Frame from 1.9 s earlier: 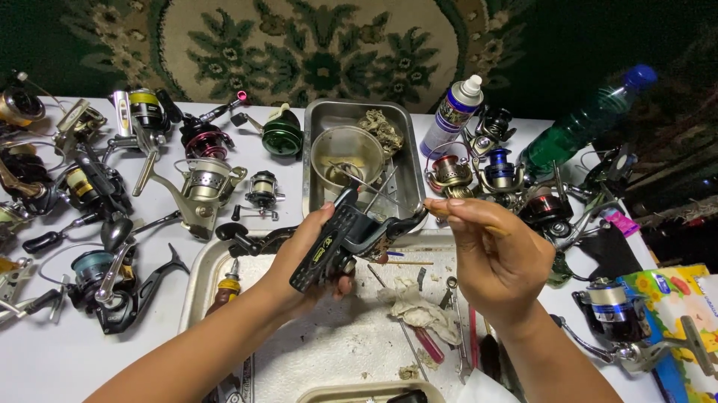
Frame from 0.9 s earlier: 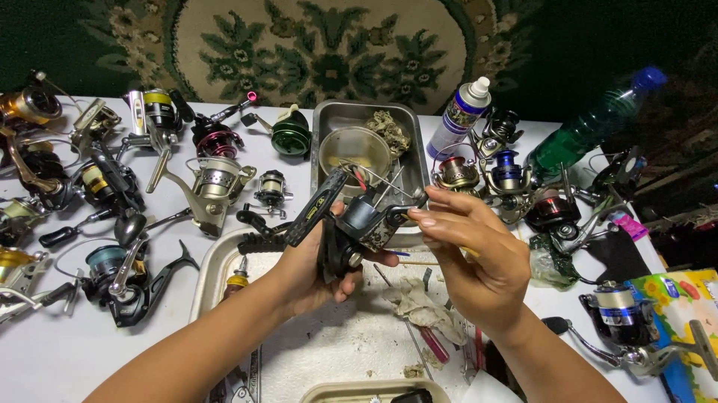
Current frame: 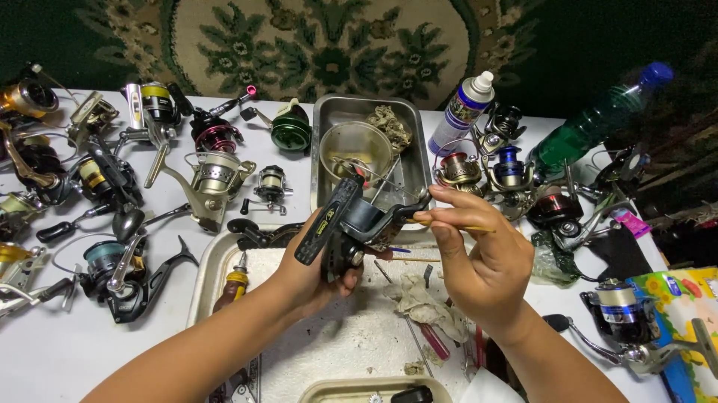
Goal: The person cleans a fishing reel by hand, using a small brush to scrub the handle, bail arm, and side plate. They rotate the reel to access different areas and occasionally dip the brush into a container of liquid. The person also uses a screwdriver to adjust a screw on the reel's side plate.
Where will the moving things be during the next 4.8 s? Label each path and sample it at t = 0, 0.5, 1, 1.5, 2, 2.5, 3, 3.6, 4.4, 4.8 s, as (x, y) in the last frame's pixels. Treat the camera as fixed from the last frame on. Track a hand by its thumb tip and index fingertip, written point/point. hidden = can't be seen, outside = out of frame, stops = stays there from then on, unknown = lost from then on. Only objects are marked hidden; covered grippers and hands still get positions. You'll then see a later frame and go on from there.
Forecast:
black spinning fishing reel: (350, 227) (351, 228) (353, 227) (354, 226) (354, 227) (352, 229) (362, 232) (369, 234) stops
thin wooden stick brush: (451, 225) (450, 233) (450, 228) (449, 227) (429, 220) (461, 239) (468, 228) (475, 223) (462, 217) (469, 216)
left hand: (340, 214)/(357, 220) (340, 211)/(360, 216) (333, 200)/(369, 231) (334, 202)/(370, 230) (330, 201)/(365, 241) (343, 207)/(390, 219) (350, 214)/(380, 188) (357, 213)/(407, 227) (351, 215)/(367, 280) (357, 220)/(383, 271)
right hand: (436, 225)/(435, 217) (431, 229)/(439, 226) (433, 226)/(438, 219) (431, 224)/(437, 219) (428, 227)/(429, 223) (449, 230)/(452, 231) (452, 227)/(453, 218) (461, 222)/(458, 210) (432, 217)/(442, 208) (436, 216)/(449, 211)

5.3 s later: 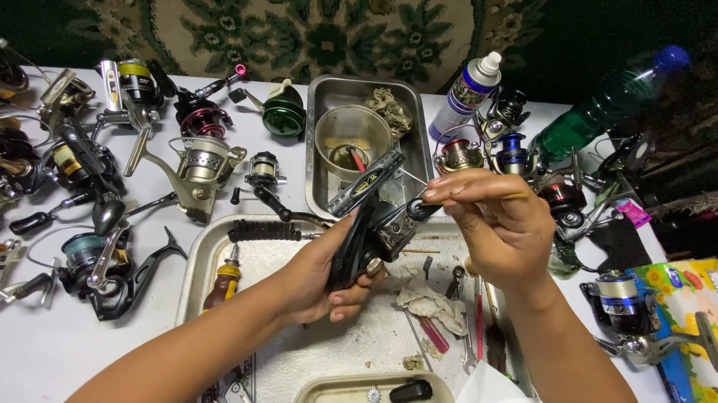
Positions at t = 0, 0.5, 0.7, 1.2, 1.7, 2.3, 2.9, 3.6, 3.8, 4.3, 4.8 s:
black spinning fishing reel: (368, 231) (372, 232) (372, 232) (369, 230) (328, 195) (300, 180) (310, 182) (317, 187) (317, 186) (320, 186) (334, 191)
thin wooden stick brush: (477, 199) (471, 193) (473, 193) (498, 192) (504, 179) (425, 102) (409, 85) (412, 73) (411, 71) (409, 68) (476, 107)
left hand: (357, 212)/(376, 268) (366, 221)/(368, 271) (365, 216)/(373, 268) (366, 223)/(367, 271) (315, 189)/(364, 207) (273, 169)/(322, 213) (297, 187)/(329, 225) (304, 188)/(332, 226) (304, 187)/(332, 226) (293, 179)/(332, 225) (311, 183)/(342, 228)
right hand: (445, 206)/(460, 197) (448, 201)/(453, 193) (453, 201)/(456, 195) (467, 199)/(474, 193) (483, 185)/(489, 176) (413, 100)/(408, 94) (399, 90)/(397, 89) (401, 73)/(403, 78) (402, 72)/(402, 78) (400, 67)/(407, 74) (482, 118)/(488, 99)

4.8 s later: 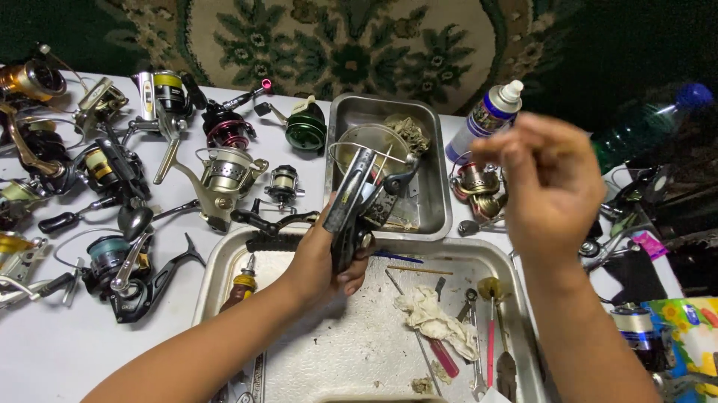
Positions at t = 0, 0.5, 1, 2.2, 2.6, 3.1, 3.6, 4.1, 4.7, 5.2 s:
black spinning fishing reel: (357, 209) (369, 217) (376, 217) (379, 219) (380, 220) (376, 223) (376, 224) (378, 223) (353, 201) (336, 194)
thin wooden stick brush: (505, 140) (458, 193) (452, 197) (444, 192) (459, 194) (461, 196) (463, 207) (467, 201) (506, 158) (426, 117)
left hand: (335, 201)/(362, 246) (347, 204)/(369, 257) (354, 207)/(373, 257) (359, 209)/(378, 231) (361, 210)/(378, 234) (352, 208)/(362, 191) (348, 210)/(350, 189) (354, 207)/(367, 192) (339, 205)/(357, 245) (316, 191)/(347, 233)
right hand: (511, 151)/(518, 134) (439, 197)/(445, 186) (435, 196)/(438, 189) (436, 192)/(435, 186) (442, 194)/(440, 189) (442, 199)/(442, 193) (440, 207)/(448, 200) (452, 198)/(456, 197) (496, 156)/(497, 155) (417, 114)/(419, 120)

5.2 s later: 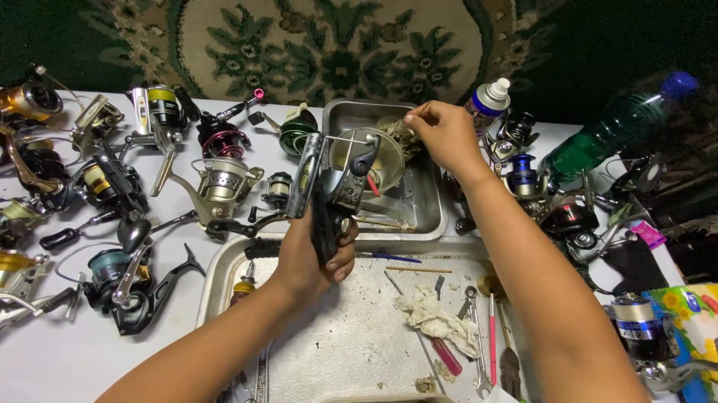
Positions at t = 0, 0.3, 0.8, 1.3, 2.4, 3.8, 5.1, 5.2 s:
black spinning fishing reel: (331, 198) (334, 200) (334, 200) (335, 199) (365, 216) (371, 221) stops
thin wooden stick brush: (417, 119) (405, 117) (418, 108) (420, 95) (446, 188) (419, 193) (434, 196) (437, 195)
left hand: (311, 196)/(343, 236) (314, 197)/(343, 239) (317, 200)/(346, 235) (320, 205)/(345, 237) (347, 213)/(368, 255) (346, 209)/(365, 211) (346, 208)/(362, 202) (348, 210)/(367, 208)
right hand: (408, 116)/(411, 122) (403, 115)/(402, 116) (414, 104)/(411, 109) (415, 93)/(415, 102) (427, 195)/(427, 184) (424, 201)/(418, 194) (429, 203)/(421, 196) (425, 201)/(424, 196)

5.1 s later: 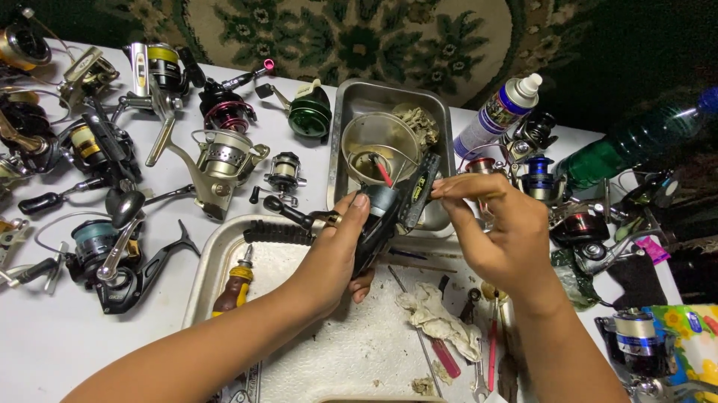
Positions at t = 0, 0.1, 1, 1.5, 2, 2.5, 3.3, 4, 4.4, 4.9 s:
black spinning fishing reel: (387, 217) (387, 218) (381, 215) (380, 219) (384, 222) (384, 222) (390, 226) (363, 205) (339, 178) (333, 186)
thin wooden stick brush: (460, 195) (465, 194) (461, 196) (486, 200) (495, 197) (471, 200) (481, 196) (534, 144) (446, 117) (416, 108)
left hand: (363, 199)/(375, 193) (364, 201)/(380, 200) (365, 203)/(384, 249) (364, 203)/(374, 267) (369, 207)/(367, 276) (368, 205)/(388, 244) (374, 207)/(392, 252) (350, 187)/(369, 242) (320, 166)/(344, 220) (317, 172)/(339, 216)
right hand: (452, 201)/(446, 194) (450, 199)/(449, 194) (451, 204)/(451, 202) (462, 205)/(464, 200) (470, 200)/(475, 198) (463, 206)/(464, 200) (464, 205)/(457, 199) (505, 152)/(510, 147) (437, 118)/(436, 112) (416, 106)/(417, 103)

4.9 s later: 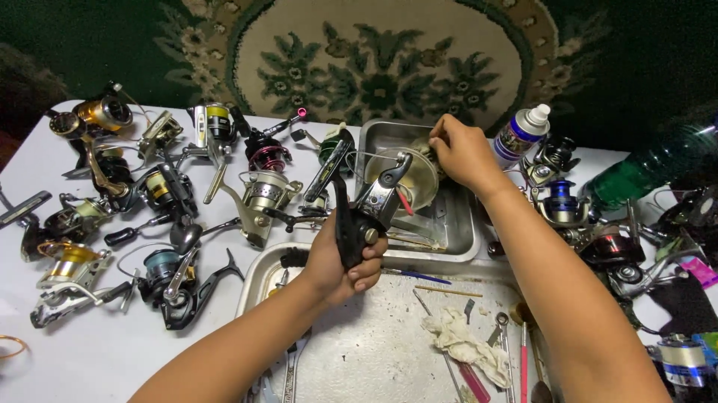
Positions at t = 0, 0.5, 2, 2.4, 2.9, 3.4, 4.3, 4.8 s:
black spinning fishing reel: (359, 215) (360, 216) (403, 240) (403, 241) (404, 244) (399, 242) (404, 241) (406, 243)
thin wooden stick brush: (434, 141) (445, 134) (476, 229) (490, 232) (498, 234) (497, 237) (480, 222) (491, 233)
left hand: (345, 203)/(365, 242) (349, 203)/(367, 244) (381, 224)/(387, 215) (382, 224)/(381, 206) (385, 227)/(377, 198) (386, 229)/(370, 191) (385, 226)/(408, 221) (384, 224)/(396, 217)
right hand: (434, 139)/(435, 137) (443, 130)/(450, 133) (470, 224)/(469, 229) (465, 225)/(467, 229) (470, 229)/(474, 230) (477, 235)/(478, 235) (472, 229)/(479, 230) (474, 229)/(479, 231)

